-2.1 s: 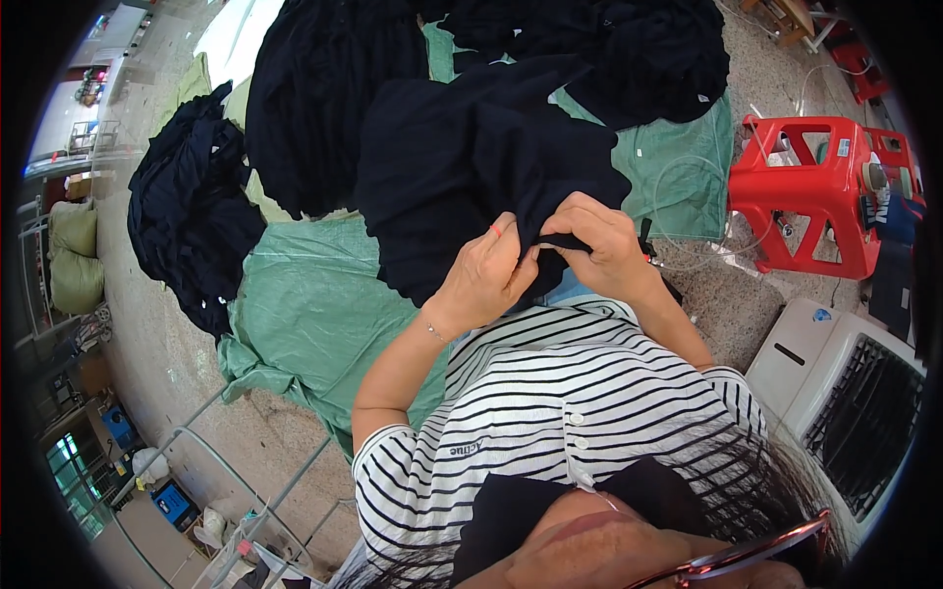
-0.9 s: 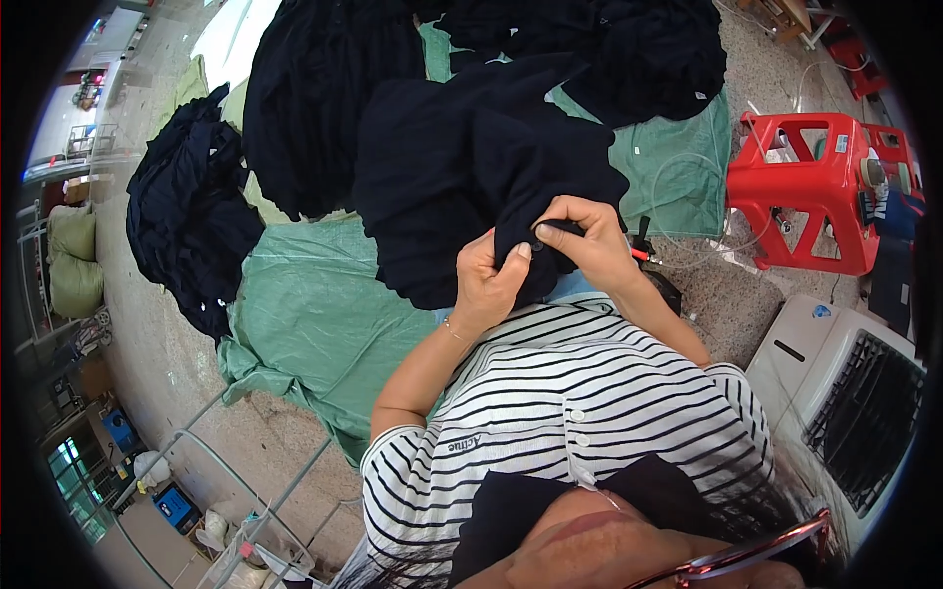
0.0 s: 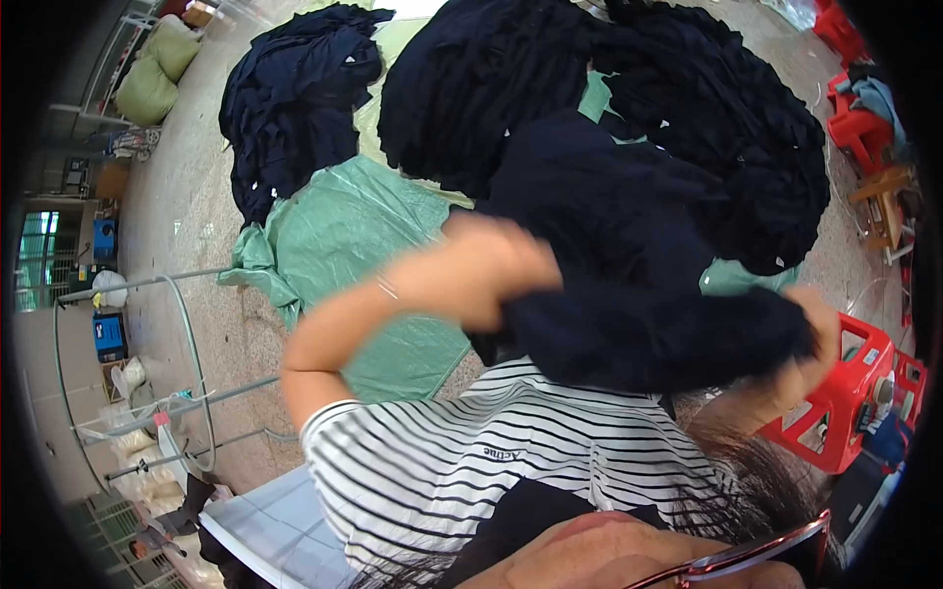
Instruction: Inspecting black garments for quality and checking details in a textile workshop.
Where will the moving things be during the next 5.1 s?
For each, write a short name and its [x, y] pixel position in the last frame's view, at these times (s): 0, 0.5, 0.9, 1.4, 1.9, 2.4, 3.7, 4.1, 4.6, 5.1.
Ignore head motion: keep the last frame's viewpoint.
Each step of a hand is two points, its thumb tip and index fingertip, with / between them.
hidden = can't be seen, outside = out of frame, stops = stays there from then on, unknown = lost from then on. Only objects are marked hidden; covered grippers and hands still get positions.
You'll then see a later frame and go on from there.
black buttoned garment: [648, 336] outside hidden hidden hidden hidden hidden hidden hidden hidden
black buttoned garment: [604, 206] [604, 206] [631, 222] [769, 312] [616, 251] [619, 250] [618, 214] [611, 207] [611, 205] [628, 220]
left hand: [493, 297]/[548, 277] [449, 122]/[451, 115] [598, 272]/[600, 264] [527, 223]/[534, 197] [521, 166]/[516, 142] [626, 221]/[626, 217] [635, 237]/[632, 242] [631, 240]/[627, 249] [628, 255]/[628, 249] [620, 243]/[619, 247]
right hand: [779, 345]/[788, 304] [695, 248]/[696, 235] [660, 251]/[678, 249] [869, 413]/[857, 363] [759, 227]/[767, 219] [702, 228]/[698, 217] [643, 259]/[651, 248] [640, 258]/[646, 247] [642, 257]/[646, 250] [639, 241]/[635, 251]

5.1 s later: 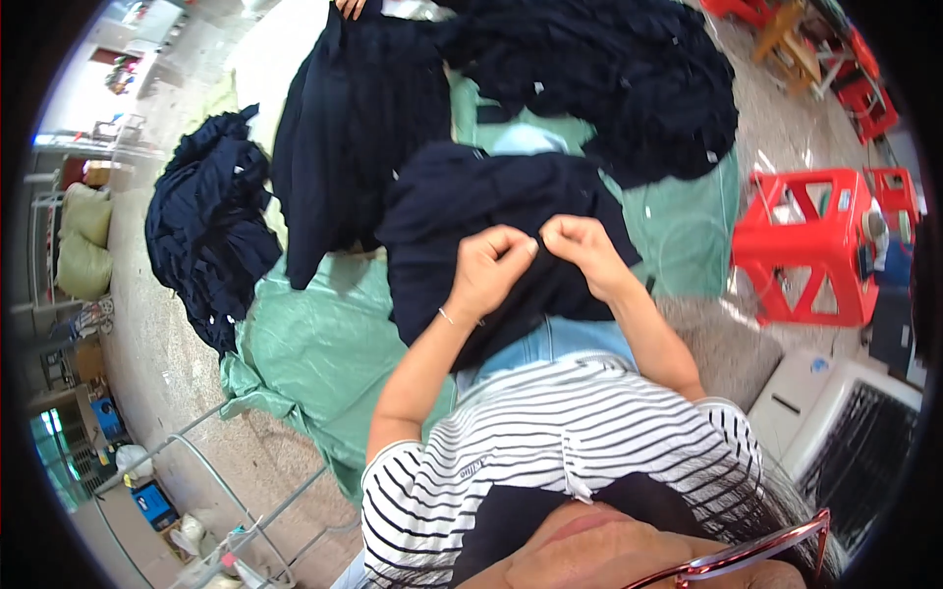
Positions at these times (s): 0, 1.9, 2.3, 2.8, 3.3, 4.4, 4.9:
black buttoned garment: [508, 236] [492, 243] [486, 240] [491, 245] [506, 235] [513, 252] [515, 245]
left hand: [530, 246]/[531, 250] [566, 235]/[556, 252] [563, 241]/[552, 249] [571, 256]/[556, 253] [555, 260]/[549, 250] [565, 241]/[533, 240] [583, 223]/[583, 224]
right hand: [544, 238]/[546, 248] [579, 249]/[577, 243] [576, 250]/[574, 241] [575, 252]/[573, 244] [572, 261]/[572, 251] [568, 283]/[574, 274] [582, 252]/[588, 241]

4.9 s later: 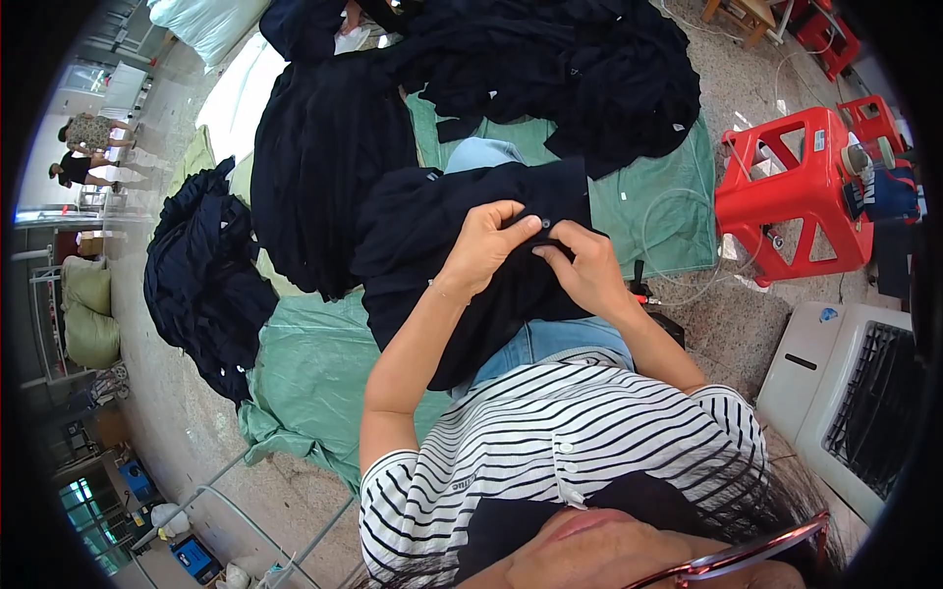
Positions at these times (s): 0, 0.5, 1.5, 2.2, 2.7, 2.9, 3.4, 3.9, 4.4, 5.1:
black buttoned garment: [474, 258] [457, 262] [406, 286] [449, 256] [451, 248] [444, 249] [413, 274] [418, 308] [112, 240] hidden
black buttoned garment: hidden hidden hidden hidden hidden hidden hidden hidden [476, 255] [497, 238]
left hand: [538, 221]/[540, 222] [517, 190]/[502, 198] [531, 233]/[531, 242] [537, 266]/[519, 264] [523, 262]/[514, 270] [525, 261]/[520, 266] [530, 268]/[525, 255] [364, 308]/[361, 272] [334, 264]/[327, 256] [514, 308]/[462, 252]
right hand: [544, 251]/[548, 238] [552, 243]/[556, 234] [547, 250]/[545, 244] [543, 262]/[540, 253] [537, 261]/[537, 255] [537, 257]/[537, 252] [524, 289]/[513, 256] [617, 173]/[610, 83] [554, 192]/[546, 167] [604, 124]/[609, 122]

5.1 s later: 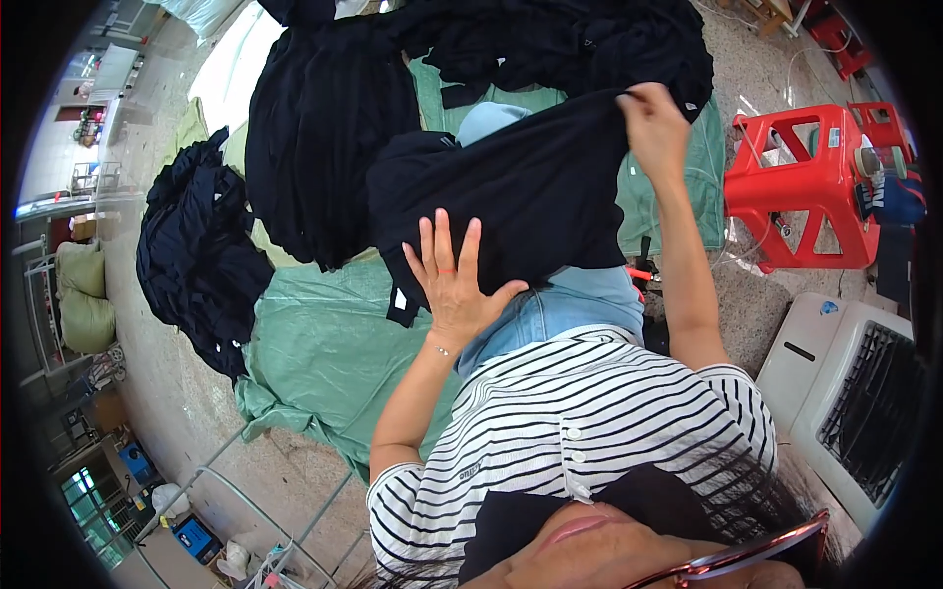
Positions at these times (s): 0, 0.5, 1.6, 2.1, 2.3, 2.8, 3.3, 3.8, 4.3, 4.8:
black buttoned garment: [508, 206] [495, 215] [516, 214] [490, 219] [491, 217] [490, 210] [485, 208] [463, 218] [469, 210] [463, 217]
left hand: [525, 279]/[474, 220] [504, 306]/[460, 269] [379, 207]/[360, 192] [476, 187]/[473, 184] [492, 182]/[489, 179] [513, 155]/[496, 149] [497, 151]/[501, 155] [520, 167]/[508, 170] [527, 174]/[524, 180] [527, 186]/[528, 197]
right hand: [625, 95]/[630, 93] [602, 178]/[618, 187] [679, 82]/[677, 56] [540, 126]/[508, 114] [524, 119]/[506, 113] [540, 88]/[528, 78] [524, 88]/[521, 78] [538, 194]/[536, 184] [530, 210]/[526, 199] [537, 201]/[539, 193]

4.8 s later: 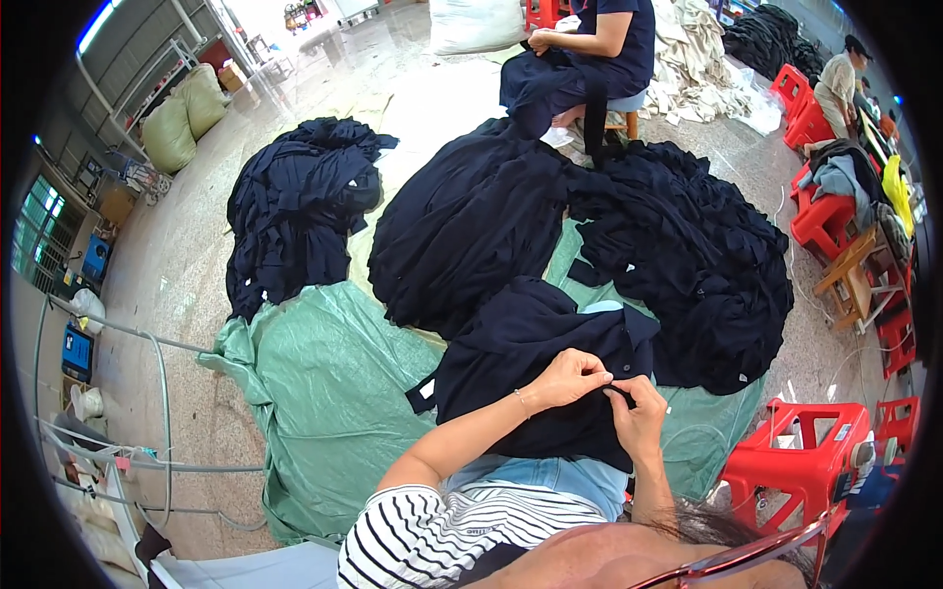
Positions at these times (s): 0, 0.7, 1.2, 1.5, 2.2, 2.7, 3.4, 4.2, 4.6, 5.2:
black buttoned garment: [545, 368] [569, 368] [559, 369] [557, 372] [556, 367] [559, 370] [583, 381] [568, 379] stops
left hand: [608, 377]/[601, 385] [591, 385]/[594, 384] [590, 383]/[592, 387] [589, 391]/[586, 392] [588, 392]/[588, 388] [595, 389]/[588, 390] [623, 343]/[618, 351] [615, 383]/[614, 387] [606, 392]/[602, 397] [599, 396]/[600, 393]
right hand: [610, 392]/[616, 387] [603, 392]/[608, 383] [601, 401]/[606, 392] [601, 403]/[606, 394] [600, 398]/[606, 392] [605, 410]/[618, 402] [609, 412]/[619, 410] [624, 407]/[632, 401] [617, 405]/[621, 398] [617, 405]/[622, 401]

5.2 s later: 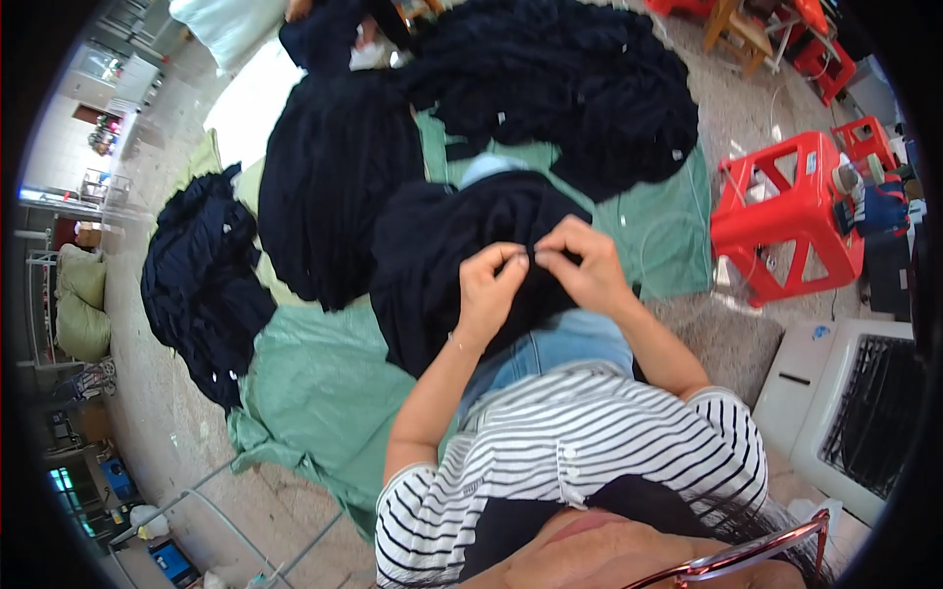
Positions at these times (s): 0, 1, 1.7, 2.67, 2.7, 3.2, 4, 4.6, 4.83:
black buttoned garment: [474, 262] [488, 264] [482, 264] [483, 261] [483, 261] [480, 261] [659, 381] [121, 238] hidden
left hand: [523, 258]/[524, 254] [523, 231]/[515, 261] [529, 240]/[529, 242] [526, 269]/[524, 274] [526, 270]/[523, 274] [526, 285]/[529, 278] [540, 409]/[549, 362] [300, 259]/[293, 247] [477, 302]/[464, 283]
right hand: [543, 255]/[545, 250] [520, 298]/[520, 289] [547, 274]/[547, 261] [542, 285]/[540, 269] [542, 286]/[539, 269] [546, 286]/[544, 271] [685, 250]/[673, 222] [567, 224]/[563, 209] [604, 236]/[590, 213]

